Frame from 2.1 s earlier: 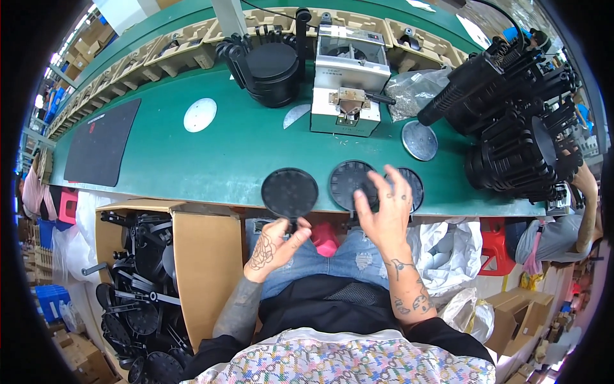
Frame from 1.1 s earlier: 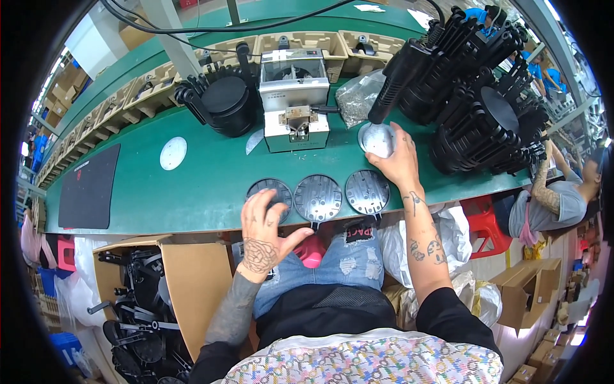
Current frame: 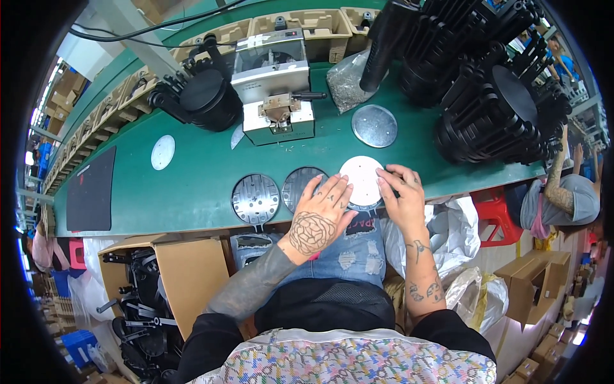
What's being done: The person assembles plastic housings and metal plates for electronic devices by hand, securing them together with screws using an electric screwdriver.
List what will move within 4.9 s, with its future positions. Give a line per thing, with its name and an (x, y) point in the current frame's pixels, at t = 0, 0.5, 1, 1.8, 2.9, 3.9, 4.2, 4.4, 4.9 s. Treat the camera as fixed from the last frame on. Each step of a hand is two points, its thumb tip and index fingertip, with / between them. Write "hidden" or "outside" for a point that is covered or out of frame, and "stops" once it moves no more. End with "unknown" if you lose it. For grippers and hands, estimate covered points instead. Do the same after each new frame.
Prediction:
round metal plate: (374, 126) (374, 126) (376, 126) (358, 170) (309, 191) (303, 194) stops
round metal plate: hidden hidden hidden (369, 125) (369, 125) (379, 118) (376, 137) (366, 136) (385, 140)
left hand: (352, 215)/(351, 187) (353, 216)/(351, 194) (348, 215)/(348, 188) (316, 229)/(292, 182) (311, 226)/(297, 182) (275, 230)/(245, 193) (277, 229)/(245, 189) (271, 232)/(238, 194) (273, 233)/(239, 195)
right hand: (380, 183)/(379, 174) (378, 189)/(376, 177) (370, 143)/(389, 110) (373, 159)/(367, 167) (303, 238)/(310, 205) (373, 134)/(397, 98) (390, 139)/(408, 112) (373, 138)/(401, 120) (399, 129)/(405, 125)

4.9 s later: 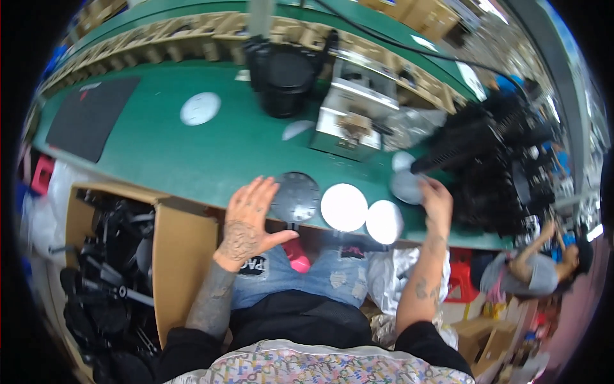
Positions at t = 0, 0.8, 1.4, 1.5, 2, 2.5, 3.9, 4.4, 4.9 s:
round metal plate: (408, 186) (299, 197) stops
black electric screwdriver: (456, 147) (456, 147) (456, 147) (456, 147) (446, 138) (406, 88) (406, 85) (408, 172) (410, 179)
left hand: (293, 234)/(276, 186) (294, 235)/(285, 189) (296, 238)/(291, 182) (287, 238)/(279, 183) (297, 234)/(288, 182) (297, 235)/(289, 184) unknown
right hand: (421, 182)/(423, 179) (318, 182)/(317, 173) (314, 233)/(317, 210) (366, 203)/(380, 180) (421, 153)/(411, 119) (372, 91)/(386, 85) (366, 86)/(381, 78) (368, 182)/(383, 158) (364, 190)/(383, 168)

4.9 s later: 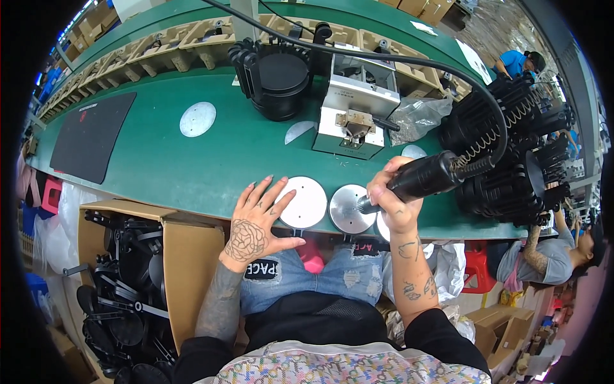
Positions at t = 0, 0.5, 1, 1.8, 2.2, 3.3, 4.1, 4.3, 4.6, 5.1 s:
black round plastic housing with arm: (301, 204) (301, 204) (301, 204) (301, 204) (301, 204) (338, 218) hidden hidden hidden hidden
black round plastic housing with arm: (392, 220) (392, 220) (392, 220) (392, 220) (392, 220) (391, 226) (377, 221) (359, 209) (356, 209) (350, 222)
round metal plate: (384, 226) (384, 226) (384, 226) (384, 226) (384, 226) (391, 224) (377, 220) (358, 208) (357, 207) (349, 219)
round metal plate: (301, 202) (301, 202) (301, 202) (301, 202) (301, 202) (338, 217) (348, 212) (338, 217) hidden hidden
black electric screwdriver: (414, 180) (403, 173) (407, 87) (484, 202) (489, 198) (457, 86) stops
right hand: (368, 191)/(387, 167) (361, 190)/(375, 169) (360, 95)/(375, 83) (419, 200)/(432, 180) (419, 203)/(432, 183) (398, 228)/(420, 212) (361, 249)/(377, 211) (350, 242)/(359, 198) (358, 239)/(357, 198) (344, 250)/(353, 213)

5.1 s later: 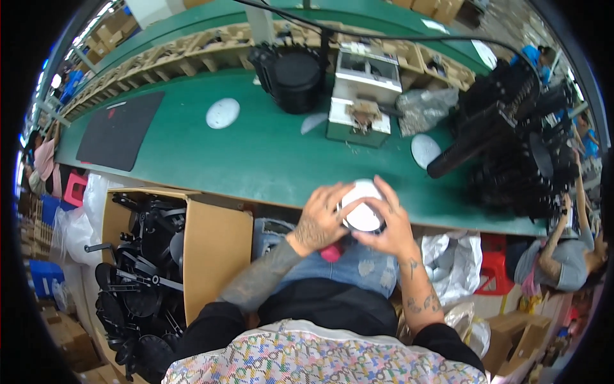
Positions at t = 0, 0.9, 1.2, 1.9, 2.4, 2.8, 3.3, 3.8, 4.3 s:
black round plastic housing with arm: hidden (314, 122) (315, 65) (298, 67) stops
black round plastic housing with arm: (363, 206) (308, 114) (307, 55) (290, 57) stops
left hand: (351, 223)/(362, 198) (266, 81)/(256, 79) (285, 68)/(256, 58) (289, 87)/(252, 59) (302, 96)/(265, 69) (306, 98)/(261, 67) (306, 93)/(264, 69) (298, 90)/(262, 69) (295, 91)/(262, 68)
right hand: (357, 234)/(365, 198) (325, 123)/(345, 103) (320, 65)/(355, 55) (294, 87)/(337, 69) (309, 82)/(331, 71) (301, 66)/(349, 52) (309, 59)/(342, 51) (294, 97)/(306, 72) (298, 85)/(325, 69)

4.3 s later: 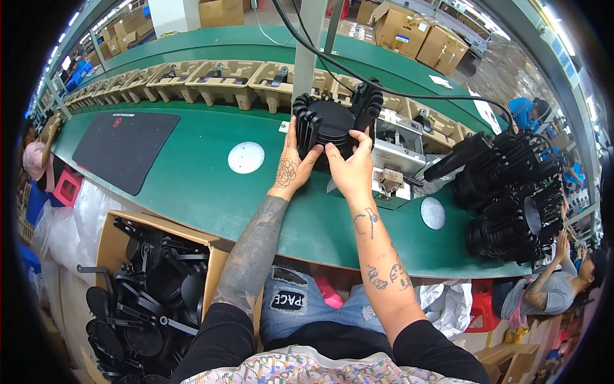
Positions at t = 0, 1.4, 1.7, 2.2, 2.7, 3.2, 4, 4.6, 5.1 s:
left hand: (324, 148)/(291, 117) (175, 305)/(164, 266) (176, 288)/(158, 239) (177, 268)/(169, 245) (161, 257)/(147, 245) (170, 271)/(152, 241) (147, 236)/(142, 232) (170, 250)/(144, 243) (177, 298)/(173, 255)
right hand: (330, 144)/(355, 131) (361, 251)/(365, 245) (360, 251)/(364, 244) (361, 252)/(365, 246) stops

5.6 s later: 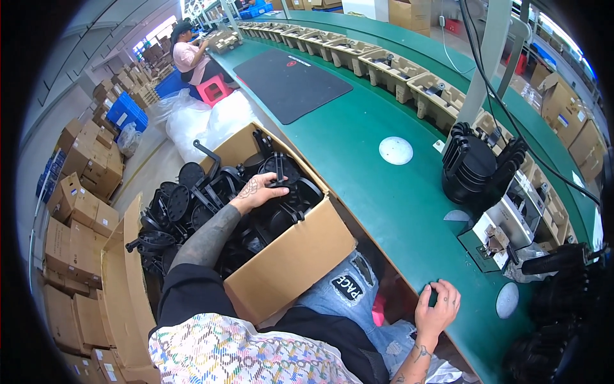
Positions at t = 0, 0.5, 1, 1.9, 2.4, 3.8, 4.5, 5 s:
round metal plate: (507, 300) (507, 300) (507, 300) (507, 300) (507, 300) (511, 292) (478, 322) (468, 325)
black round plastic housing with arm: hidden (236, 143) (424, 298) (473, 331) (477, 335) stops
black round plastic housing with arm: hidden (254, 163) (415, 301) (377, 315) (428, 339) (448, 298) stops
black round plastic housing with arm: (280, 175) (246, 180) (396, 314) (371, 288) (351, 282) (422, 263) stops
left hand: (286, 193)/(288, 180) (245, 176)/(243, 159) (386, 323)/(406, 306) (372, 256)/(381, 262) (358, 280)/(363, 256) (425, 350)/(444, 340) (441, 347)/(476, 320) (438, 347)/(471, 314)
right hand: (430, 289)/(435, 287) (431, 290)/(435, 288) (413, 324)/(444, 301) (449, 352)/(477, 344) (439, 339)/(463, 331) (502, 296)/(533, 284) (492, 320)/(499, 315) (482, 321)/(487, 316)

